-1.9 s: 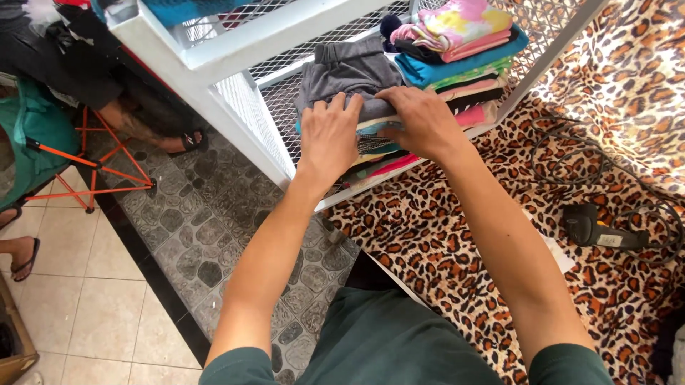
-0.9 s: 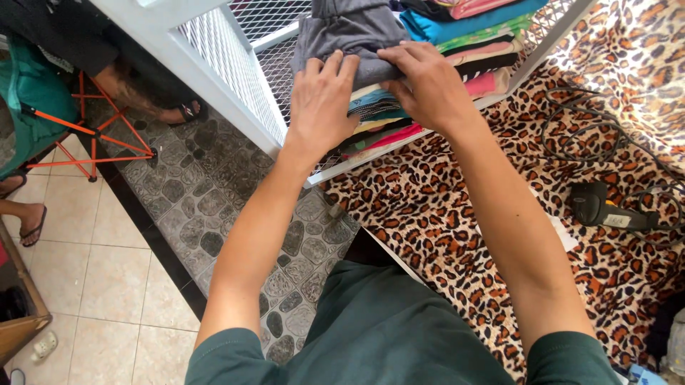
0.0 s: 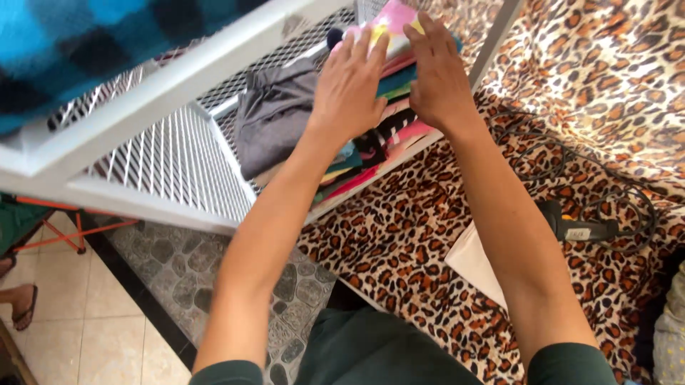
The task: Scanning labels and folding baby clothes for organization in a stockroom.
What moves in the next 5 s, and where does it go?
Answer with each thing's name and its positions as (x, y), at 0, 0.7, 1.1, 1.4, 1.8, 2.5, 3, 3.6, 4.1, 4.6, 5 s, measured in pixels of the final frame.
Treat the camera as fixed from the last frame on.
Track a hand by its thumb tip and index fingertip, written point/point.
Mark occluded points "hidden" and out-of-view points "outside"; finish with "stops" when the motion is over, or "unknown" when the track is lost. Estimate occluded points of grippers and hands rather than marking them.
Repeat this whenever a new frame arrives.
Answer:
white baby tank top: (474, 262) (474, 262) (474, 262) (474, 262) (474, 262) (474, 262) (474, 262) (474, 262) (526, 276) (500, 279) (486, 273)
folded pink and yellow garment: (392, 26) (397, 34) (397, 43) (392, 48) (391, 39) (386, 45) (382, 46) (381, 41) (350, 14) stops
left hand: (386, 97)/(379, 37) (388, 97)/(381, 78) (384, 97)/(379, 66) (378, 88)/(373, 71) (381, 98)/(382, 63) (382, 109)/(379, 62) (372, 94)/(377, 60) (384, 106)/(379, 61) (448, 172)/(461, 143) (466, 272)/(469, 259) (444, 269)/(438, 252)
right hand: (422, 77)/(409, 28) (411, 89)/(405, 64) (407, 73)/(409, 67) (405, 68)/(408, 65) (402, 92)/(404, 58) (399, 92)/(400, 60) (394, 109)/(401, 61) (391, 107)/(397, 57) (468, 254)/(494, 226) (480, 301)/(498, 298) (475, 294)/(487, 300)

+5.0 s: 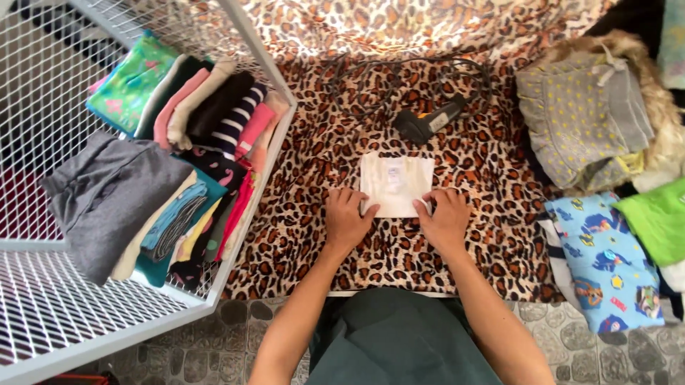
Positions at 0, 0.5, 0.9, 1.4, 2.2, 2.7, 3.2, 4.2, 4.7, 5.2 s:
white baby tank top: (396, 186) (401, 184) (406, 228) (395, 194) (397, 223) (395, 222) (396, 219) (396, 219) (396, 218) (407, 224)
left hand: (377, 207)/(363, 198) (374, 202)/(369, 197) (369, 214)/(373, 209) (377, 256)/(369, 233) (379, 200)/(381, 193) (369, 159)/(361, 144) (390, 190)/(378, 162) (398, 191)/(382, 158) (393, 179)/(385, 159) (381, 184)/(392, 174)
right hand: (415, 204)/(427, 200) (425, 209)/(434, 200) (445, 213)/(438, 197) (415, 255)/(423, 226) (423, 198)/(428, 188) (414, 153)/(426, 142) (402, 134)/(420, 112) (400, 135)/(424, 95) (417, 246)/(438, 241) (439, 238)/(444, 222)

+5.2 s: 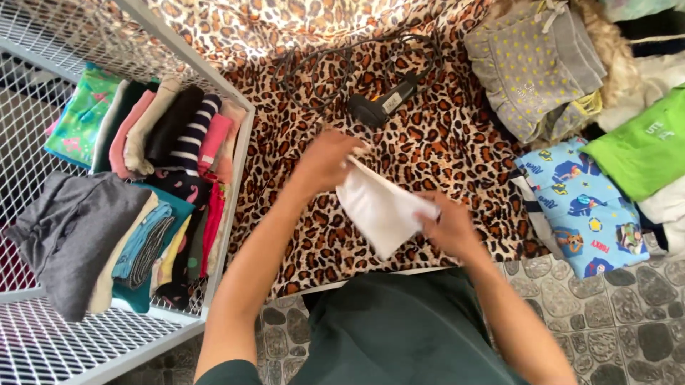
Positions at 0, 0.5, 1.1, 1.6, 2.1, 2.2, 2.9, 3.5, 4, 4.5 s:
white baby tank top: (381, 209) (383, 165) (376, 190) (371, 193) (372, 189) (376, 188) (384, 189) (380, 181) (398, 209) (381, 180)
left hand: (348, 174)/(357, 161) (326, 193)/(330, 186) (330, 211)/(330, 203) (316, 184)/(311, 170) (344, 182)/(337, 160) (369, 204)/(360, 169) (393, 190)/(384, 182) (361, 226)/(358, 213) (348, 208)/(349, 205) (338, 199)/(322, 172)
right hand: (417, 216)/(420, 199) (439, 195)/(432, 186) (436, 196)/(429, 185) (381, 198)/(386, 164) (378, 201)/(389, 163) (377, 211)/(393, 161) (429, 184)/(436, 183) (423, 226)/(423, 197) (442, 191)/(443, 187) (427, 181)/(441, 163)

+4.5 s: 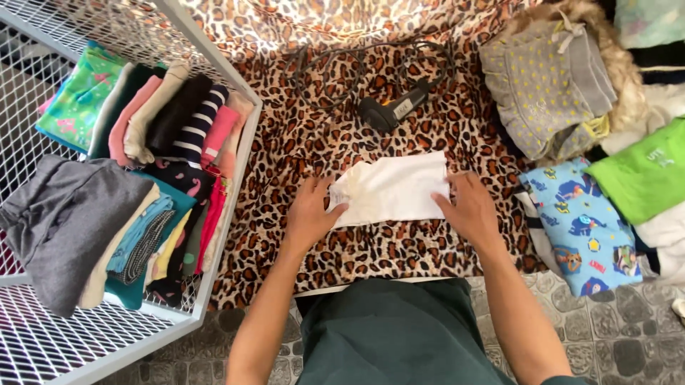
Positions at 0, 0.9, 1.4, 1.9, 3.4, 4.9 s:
white baby tank top: (391, 189) (384, 190) (384, 205) (387, 203) (392, 201) (383, 174)
left hand: (345, 205)/(331, 176) (329, 223)/(327, 220) (378, 210)/(380, 185) (391, 231)/(378, 176) (392, 225)/(366, 165) (322, 208)/(323, 201)
right hand: (436, 194)/(451, 176) (441, 219)/(446, 213) (389, 216)/(397, 183) (388, 214)/(409, 171) (412, 198)/(430, 165) (448, 201)/(446, 194)

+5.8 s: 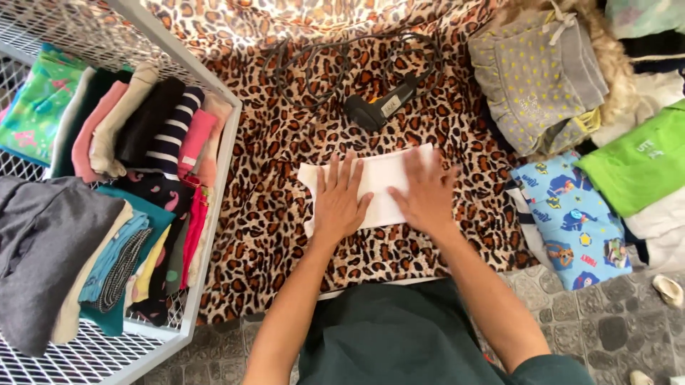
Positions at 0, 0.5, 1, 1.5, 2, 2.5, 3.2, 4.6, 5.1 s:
white baby tank top: (377, 189) (381, 189) (386, 195) (362, 195) (355, 197) (358, 203) (390, 188) (368, 203) (367, 197)
left hand: (371, 192)/(358, 160) (371, 189)/(357, 156) (414, 152)/(421, 147) (360, 152)/(368, 153) (383, 184)/(392, 158) (376, 161)/(391, 159) (350, 179)/(360, 167) (340, 194)/(332, 188) (352, 203)/(346, 176)
right hand: (388, 187)/(408, 151) (423, 212)/(455, 202) (433, 213)/(444, 210) (383, 231)/(376, 222) (368, 244)/(376, 209) (390, 220)/(400, 216) (389, 230)/(392, 211) (397, 185)/(402, 182) (382, 203)/(391, 171)

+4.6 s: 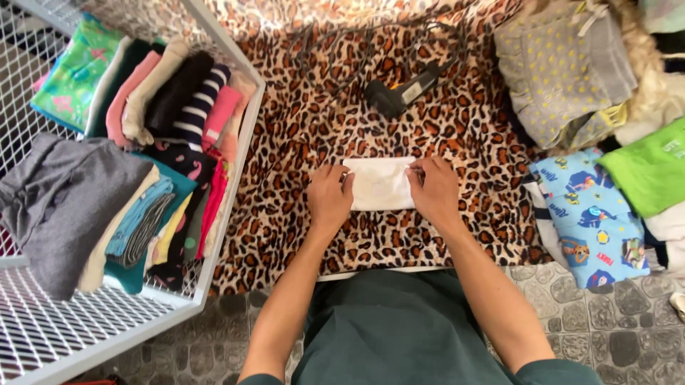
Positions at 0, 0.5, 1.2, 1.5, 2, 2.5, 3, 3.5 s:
black barcode scanner: (400, 93) (400, 93) (388, 96) (397, 113) (391, 106) (403, 151) (413, 105) (419, 106)
left hand: (352, 176)/(345, 171) (364, 186)/(359, 159) (357, 191)/(352, 166) (356, 189)/(353, 164) (357, 190)/(353, 163) (356, 189)/(353, 163) (356, 189)/(353, 163) (365, 210)/(363, 187)
right hand: (409, 171)/(414, 169) (393, 188)/(404, 157) (368, 116)/(382, 86) (390, 116)/(392, 103) (378, 126)/(386, 96) (399, 173)/(401, 155) (395, 132)/(413, 92) (401, 201)/(399, 176)

